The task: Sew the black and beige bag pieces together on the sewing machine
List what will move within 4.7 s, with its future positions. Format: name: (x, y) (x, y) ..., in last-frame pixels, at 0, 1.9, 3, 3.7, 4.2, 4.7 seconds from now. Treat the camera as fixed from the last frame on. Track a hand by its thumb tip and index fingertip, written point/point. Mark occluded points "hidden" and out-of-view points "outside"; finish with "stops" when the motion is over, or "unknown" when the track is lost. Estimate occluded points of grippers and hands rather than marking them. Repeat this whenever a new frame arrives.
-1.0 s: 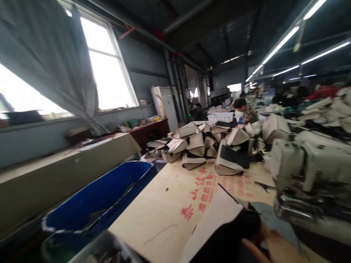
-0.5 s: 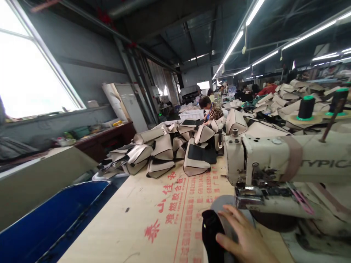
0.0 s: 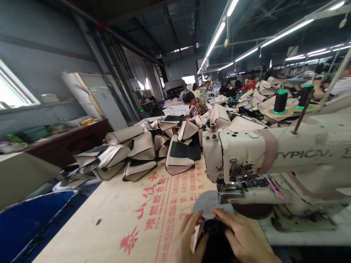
black and beige bag piece with buckle strap: (213, 241) (219, 239) (219, 234) (219, 235) stops
left hand: (205, 238)/(204, 218) (216, 243)/(212, 223) (211, 217)/(215, 210) (210, 217)/(217, 219) (212, 213)/(217, 218) (213, 214)/(219, 211)
right hand: (228, 231)/(212, 212) (229, 226)/(220, 217) (222, 219)/(220, 222) (225, 222)/(216, 219) (224, 218)/(214, 213) (227, 217)/(220, 210)

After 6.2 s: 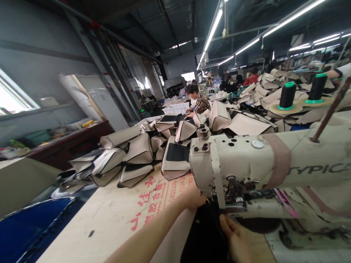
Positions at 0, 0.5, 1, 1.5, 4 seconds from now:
black and beige bag piece with buckle strap: (200, 235) (181, 234) (183, 246) (184, 237) (192, 246)
right hand: (224, 220)/(217, 219) (220, 215)/(214, 218) (219, 213)/(212, 218) (221, 212)/(214, 213) (247, 241)/(242, 239)

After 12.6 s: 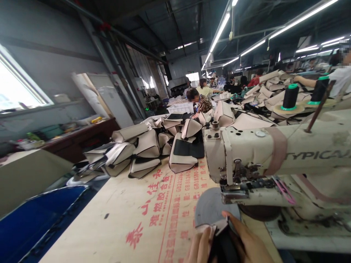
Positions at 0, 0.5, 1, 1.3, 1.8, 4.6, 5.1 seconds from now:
black and beige bag piece with buckle strap: (222, 245) (223, 237) (223, 232) (223, 231) (219, 233) (185, 204) (187, 209)
right hand: (235, 237)/(224, 215) (237, 219)/(226, 206) (227, 215)/(224, 216) (226, 215)/(226, 219) (225, 216)/(225, 219) (223, 196)/(218, 199) (223, 198)/(219, 197)

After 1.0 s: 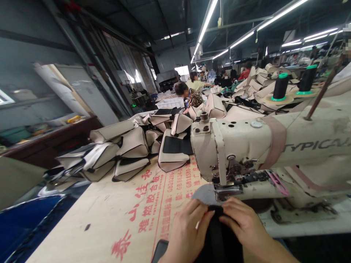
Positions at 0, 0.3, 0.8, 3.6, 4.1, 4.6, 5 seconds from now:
black and beige bag piece with buckle strap: (217, 238) (217, 237) (212, 239) (174, 210) (177, 214) (176, 212) (175, 212)
left hand: (209, 212)/(210, 219) (208, 216)/(215, 208) (204, 222)/(218, 219) (208, 217)/(201, 208) (209, 188)/(213, 193) (207, 186)/(211, 189) (207, 187)/(210, 190)
right hand: (221, 217)/(218, 219) (220, 218)/(220, 221) (219, 218)/(219, 221) (216, 197)/(210, 198) (216, 198)/(212, 196) stops

